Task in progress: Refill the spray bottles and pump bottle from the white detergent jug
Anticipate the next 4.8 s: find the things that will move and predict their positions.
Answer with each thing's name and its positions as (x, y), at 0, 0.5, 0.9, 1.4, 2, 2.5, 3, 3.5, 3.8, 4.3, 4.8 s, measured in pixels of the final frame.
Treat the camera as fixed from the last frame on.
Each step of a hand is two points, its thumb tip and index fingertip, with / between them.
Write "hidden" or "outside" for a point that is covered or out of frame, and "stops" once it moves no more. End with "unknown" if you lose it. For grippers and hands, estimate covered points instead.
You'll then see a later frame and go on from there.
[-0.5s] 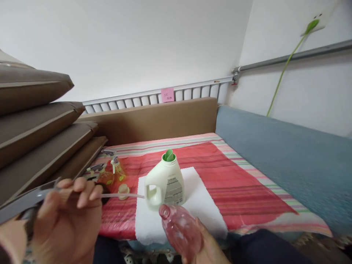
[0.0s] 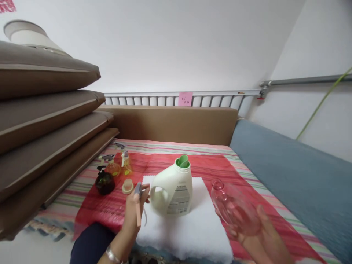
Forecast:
clear pink spray bottle: (235, 208) (235, 186) (250, 172) (254, 165) (250, 162) (249, 161) (250, 160) (250, 158) (250, 158) (249, 156) (243, 154)
grey and pink trigger spray head: (137, 195) (150, 189) (164, 187) (170, 187) (172, 188) (170, 189) (170, 189) (169, 190) (170, 190) (169, 190) (168, 192)
white detergent jug with green spout: (172, 189) (174, 187) (186, 187) (190, 188) (192, 187) (191, 188) stops
left hand: (149, 186)/(149, 186) (160, 186)/(158, 174) (174, 182)/(172, 173) (179, 182)/(176, 173) (182, 179)/(178, 174) (179, 182)/(177, 174) (177, 182)/(176, 174) (177, 183)/(175, 174) (178, 182)/(176, 174) (177, 182)/(174, 174) (175, 184)/(173, 174)
right hand: (252, 201)/(235, 198) (252, 180)/(237, 178) (268, 165)/(254, 166) (268, 155)/(258, 157) (262, 152)/(254, 153) (259, 151)/(252, 151) (259, 149)/(254, 147) (260, 147)/(255, 145) (260, 147)/(255, 144) (256, 146)/(253, 142) (248, 144)/(247, 137)

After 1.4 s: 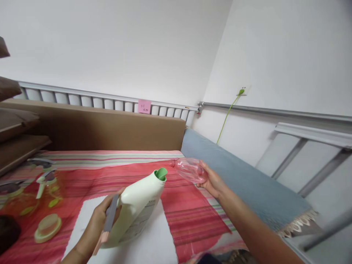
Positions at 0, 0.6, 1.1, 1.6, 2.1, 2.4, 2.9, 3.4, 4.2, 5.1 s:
clear pink spray bottle: (191, 170) (188, 168) (187, 168) (187, 167) (188, 165) (187, 165) (186, 164) (182, 162) (167, 158) (144, 159)
grey and pink trigger spray head: (111, 215) (111, 216) (111, 218) (111, 217) (110, 218) (110, 218) (110, 219) (108, 221) (96, 229) (84, 238)
white detergent jug with green spout: (136, 208) (136, 208) (136, 208) (136, 208) (136, 207) (135, 208) (135, 208) (134, 209) (126, 211) (114, 217)
left hand: (124, 204)/(123, 192) (125, 201)/(124, 194) (123, 204)/(123, 193) (122, 205)/(123, 193) (121, 206)/(122, 193) (122, 205)/(122, 194) (120, 206)/(121, 194) (118, 207)/(119, 194) (113, 211)/(112, 199) (98, 221)/(99, 207)
right hand: (199, 161)/(193, 163) (194, 160)/(191, 160) (192, 158)/(189, 158) (192, 157)/(190, 155) (193, 155)/(191, 153) (193, 155)/(191, 152) (190, 155)/(189, 150) (184, 154)/(185, 147) (165, 161)/(164, 138) (142, 163)/(142, 137)

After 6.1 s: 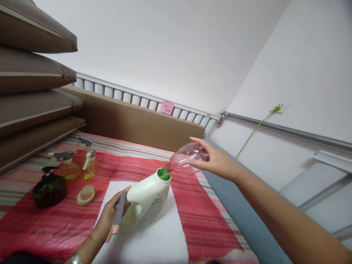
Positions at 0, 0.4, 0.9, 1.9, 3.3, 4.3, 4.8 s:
clear pink spray bottle: (188, 158) (194, 160) (172, 233) (139, 242) (128, 259) outside outside
grey and pink trigger spray head: (120, 210) (118, 210) (29, 212) (57, 241) (88, 216) (88, 213) (91, 215)
left hand: (131, 201)/(129, 189) (129, 204)/(128, 189) (70, 180)/(84, 172) (99, 207)/(114, 197) (118, 214)/(132, 216) (120, 212)/(118, 225) (118, 218)/(119, 235)
right hand: (190, 160)/(191, 137) (200, 155)/(200, 142) (187, 219)/(170, 208) (159, 250)/(155, 209) (153, 254)/(142, 231) outside/(120, 250) (142, 247)/outside

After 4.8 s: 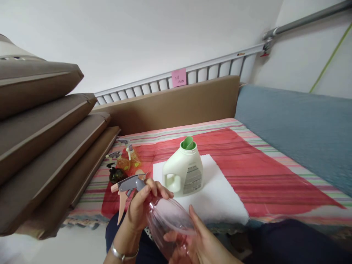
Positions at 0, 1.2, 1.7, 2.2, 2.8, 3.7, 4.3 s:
clear pink spray bottle: (171, 229) (172, 215) (172, 235) (170, 222) (170, 228) (169, 219) (169, 217)
grey and pink trigger spray head: (130, 186) (121, 193) (129, 194) (125, 194) (124, 195) (122, 196) (127, 197)
left hand: (150, 186)/(155, 197) (142, 187)/(152, 190) (151, 193)/(156, 202) (150, 190)/(153, 197) unknown
right hand: (187, 205)/(169, 238) (186, 243)/(187, 195) (188, 208)/(169, 246) (191, 208)/(171, 231) (189, 205)/(166, 232) (188, 205)/(167, 229) (189, 207)/(172, 209)

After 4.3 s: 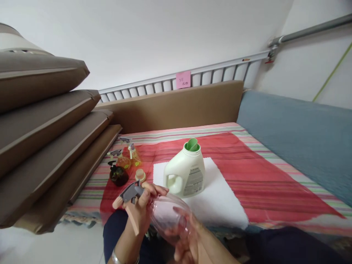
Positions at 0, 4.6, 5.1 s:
clear pink spray bottle: (170, 218) (130, 174) (130, 174)
grey and pink trigger spray head: (131, 194) (126, 160) (126, 160)
left hand: (153, 188)/(155, 196) (162, 201)/(157, 189) (164, 198)/(164, 189)

